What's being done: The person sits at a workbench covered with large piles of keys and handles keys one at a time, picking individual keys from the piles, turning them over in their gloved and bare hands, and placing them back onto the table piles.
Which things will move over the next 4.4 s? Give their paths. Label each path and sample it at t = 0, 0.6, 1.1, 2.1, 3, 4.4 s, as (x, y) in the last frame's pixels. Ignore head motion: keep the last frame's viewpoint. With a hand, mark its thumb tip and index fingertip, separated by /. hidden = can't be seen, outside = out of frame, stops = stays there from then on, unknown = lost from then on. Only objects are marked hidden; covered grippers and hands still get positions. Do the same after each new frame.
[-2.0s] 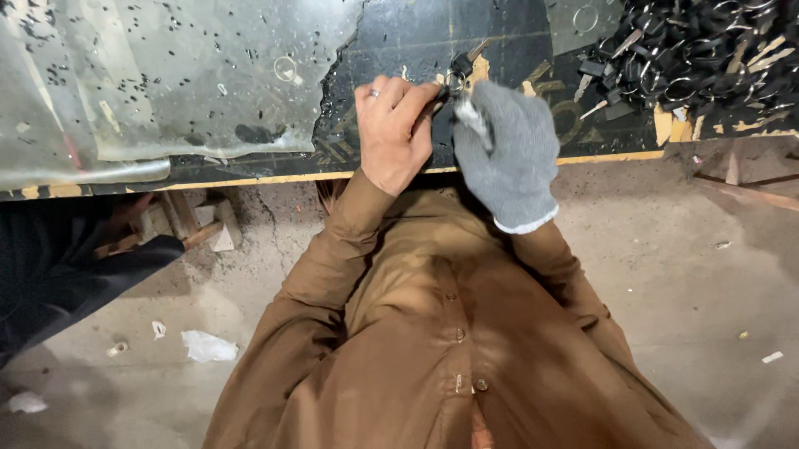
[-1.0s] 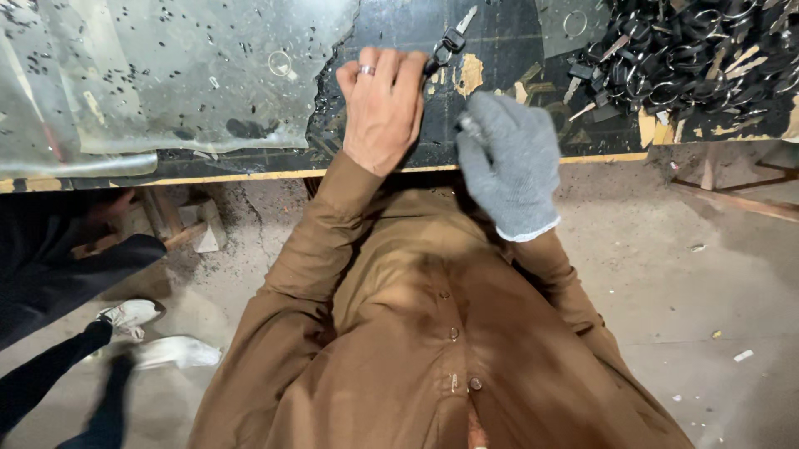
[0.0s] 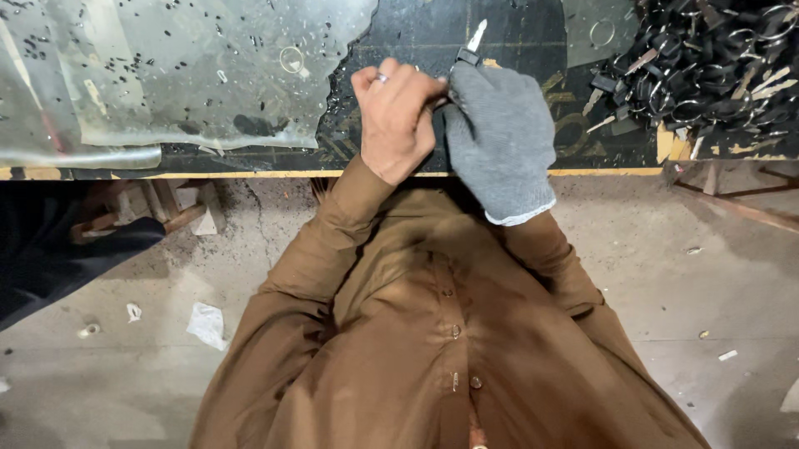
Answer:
tape-wrapped trimming knife: hidden hidden hidden hidden (538, 125) (492, 107)
black-headed keys on a ring: (464, 62) (468, 49) (455, 55) (428, 72) hidden hidden
left hand: (433, 92)/(440, 86) (434, 87)/(441, 75) (429, 92)/(420, 42) (415, 116)/(414, 78) unknown
right hand: (452, 108)/(459, 80) (448, 98)/(452, 73) (447, 115)/(453, 83) (430, 126)/(429, 95) (499, 152)/(542, 91) (481, 109)/(493, 76)

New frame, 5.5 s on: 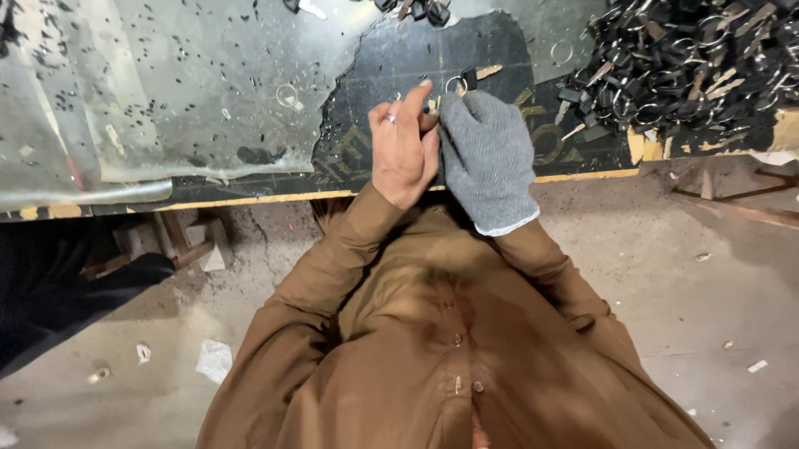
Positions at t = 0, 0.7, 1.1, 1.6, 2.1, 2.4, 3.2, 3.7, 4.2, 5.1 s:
tape-wrapped trimming knife: hidden hidden (502, 148) (562, 155) (493, 171) (501, 123) hidden hidden (480, 162) (463, 117)
black-headed keys on a ring: (457, 85) (438, 97) (454, 192) hidden hidden hidden hidden hidden hidden hidden
black-headed keys on a ring: hidden hidden hidden hidden (382, 150) (443, 119) (447, 93) (443, 84) (436, 158) (447, 83)
left hand: (428, 130)/(424, 85) (408, 130)/(408, 100) (419, 172)/(437, 136) (547, 85)/(609, 10) (381, 150)/(383, 134) (440, 147)/(464, 121) (423, 128)/(432, 117) (425, 122)/(435, 105) (452, 174)/(442, 145) (431, 114)/(435, 98)
right hand: (445, 134)/(447, 104) (431, 150)/(431, 121) (518, 136)/(510, 104) (529, 171)/(574, 113) (462, 183)/(487, 146) (472, 136)/(494, 95) (447, 135)/(449, 111) (442, 128)/(442, 105) (451, 172)/(481, 112) (448, 123)/(455, 95)

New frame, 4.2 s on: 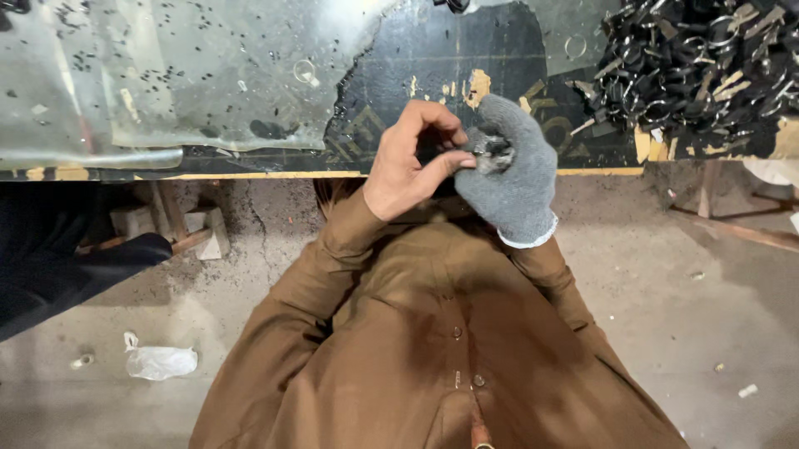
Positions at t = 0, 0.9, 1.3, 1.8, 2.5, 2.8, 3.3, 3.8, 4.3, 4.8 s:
tape-wrapped trimming knife: (489, 151) (476, 106) (467, 102) (460, 103) (474, 94) (461, 118) (492, 126) (527, 85) (474, 119) (551, 150)
black-headed keys on a ring: (447, 143) (461, 74) (464, 70) (462, 79) (458, 69) (450, 77) (471, 119) (481, 69) (457, 83) (452, 79)
left hand: (461, 161)/(453, 131) (442, 105)/(448, 88) (445, 104)/(450, 88) (451, 97)/(455, 82) (442, 92)/(441, 49) (433, 106)/(440, 53) (473, 130)/(473, 83) (463, 100)/(470, 93) (444, 112)/(451, 100) (433, 97)/(460, 78)
right hand: (460, 161)/(494, 101) (460, 112)/(469, 84) (463, 112)/(471, 89) (452, 99)/(456, 91) (453, 100)/(454, 75) (442, 123)/(449, 91) (476, 123)/(477, 79) (497, 84)/(529, 34) (455, 114)/(458, 90) (544, 151)/(577, 110)

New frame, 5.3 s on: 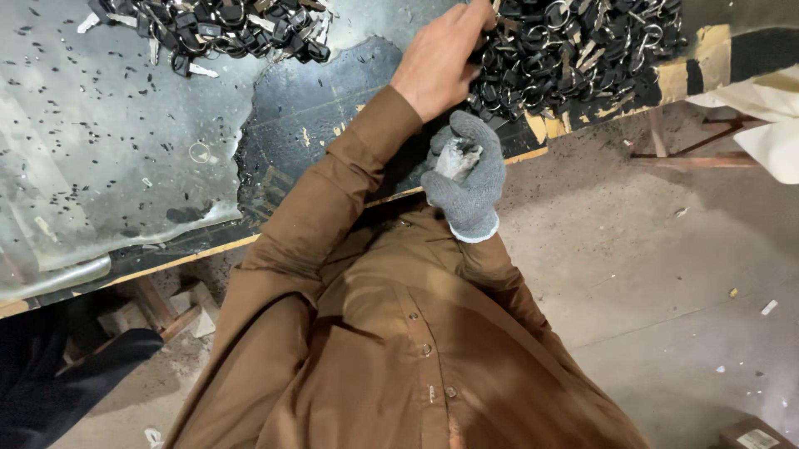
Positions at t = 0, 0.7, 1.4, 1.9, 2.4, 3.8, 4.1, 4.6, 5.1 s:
tape-wrapped trimming knife: (456, 160) (453, 157) (417, 152) (376, 149) (371, 141) (375, 156) (351, 155) (357, 152) hidden
black-headed keys on a ring: hidden (391, 38) (377, 152) (354, 121) (348, 115) (351, 125) (350, 121) (352, 119) (345, 112)
left hand: (479, 69)/(490, 21) (386, 58)/(382, 43) (378, 171)/(391, 151) (343, 149)/(347, 135) (342, 140)/(340, 130) (338, 149)/(334, 136) (336, 159)/(343, 143) (340, 146)/(338, 138) (332, 134)/(329, 116)
right hand: (423, 175)/(461, 119) (420, 172)/(450, 122) (392, 143)/(394, 103) (370, 156)/(368, 128) (364, 147)/(360, 117) (370, 165)/(366, 132) (352, 159)/(342, 134) (349, 155)/(345, 134) (347, 146)/(340, 124)

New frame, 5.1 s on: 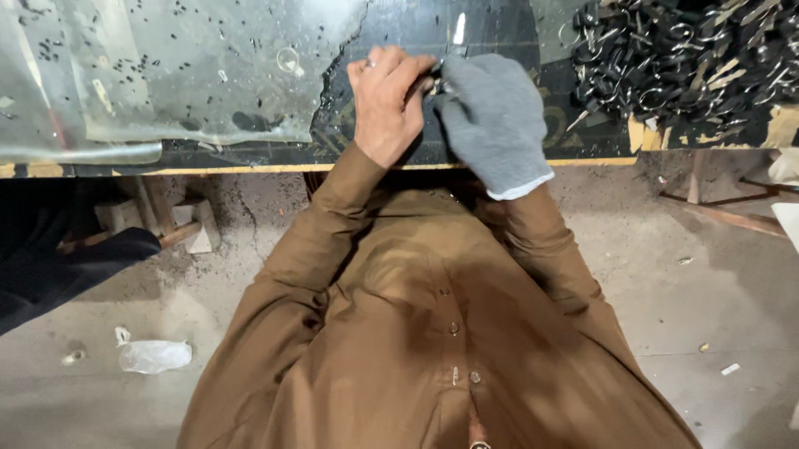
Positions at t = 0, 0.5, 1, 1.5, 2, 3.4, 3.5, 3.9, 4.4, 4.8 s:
tape-wrapped trimming knife: hidden hidden hidden hidden (546, 137) (488, 148) (488, 144) (479, 155) (471, 164) (466, 170)
black-headed keys on a ring: (447, 62) (444, 63) (422, 72) (418, 79) hidden hidden hidden hidden hidden hidden
black-headed keys on a ring: hidden hidden hidden hidden hidden (455, 175) (459, 181) (450, 158) (436, 168) (445, 185)
left hand: (424, 83)/(431, 61) (422, 100)/(410, 50) (409, 107)/(408, 71) (413, 128)/(411, 86) unknown
right hand: (445, 99)/(448, 73) (437, 97)/(434, 66) (427, 120)/(427, 87) (441, 119)/(437, 93) (535, 153)/(566, 89) (458, 158)/(477, 119) (459, 154)/(477, 116) (444, 170)/(467, 124) (443, 175)/(456, 120) (444, 179)/(456, 118)

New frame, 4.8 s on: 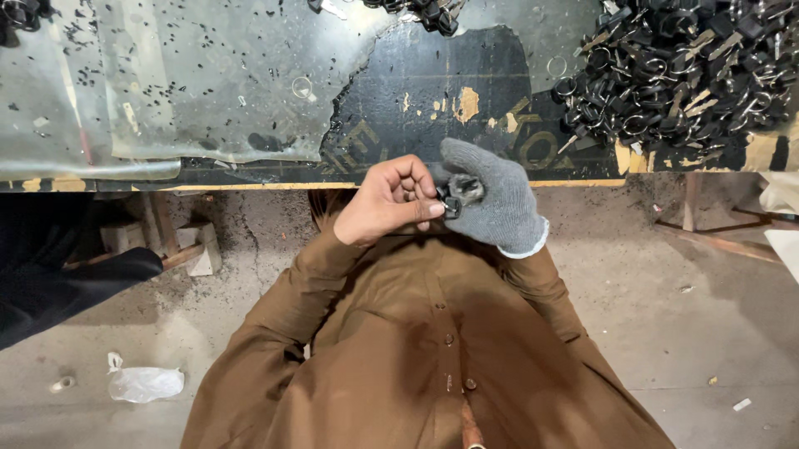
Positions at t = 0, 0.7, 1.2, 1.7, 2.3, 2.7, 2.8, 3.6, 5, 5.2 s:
tape-wrapped trimming knife: (466, 191) (458, 197) (504, 126) (451, 131) (455, 133) (447, 118) (452, 130) hidden (472, 175) (500, 136)
black-headed keys on a ring: (446, 205) (441, 203) (449, 130) (439, 109) (441, 103) (422, 88) (416, 84) (406, 123) hidden hidden
black-headed keys on a ring: hidden hidden hidden hidden hidden hidden hidden hidden (402, 163) (438, 144)
left hand: (433, 207)/(426, 190) (428, 206)/(439, 192) (430, 155)/(453, 127) (419, 130)/(426, 118) (420, 123)/(427, 114) (409, 110)/(417, 86) (404, 110)/(411, 86) (395, 143)/(383, 116) (397, 161)/(406, 137) (444, 143)/(446, 131)
right hand: (444, 199)/(456, 143) (435, 207)/(448, 137) (481, 122)/(501, 112) (446, 138)/(454, 108) (440, 135)/(446, 106) (442, 134)/(447, 98) (445, 142)/(450, 107) (411, 155)/(409, 122) (443, 188)/(460, 149) (467, 139)/(491, 100)

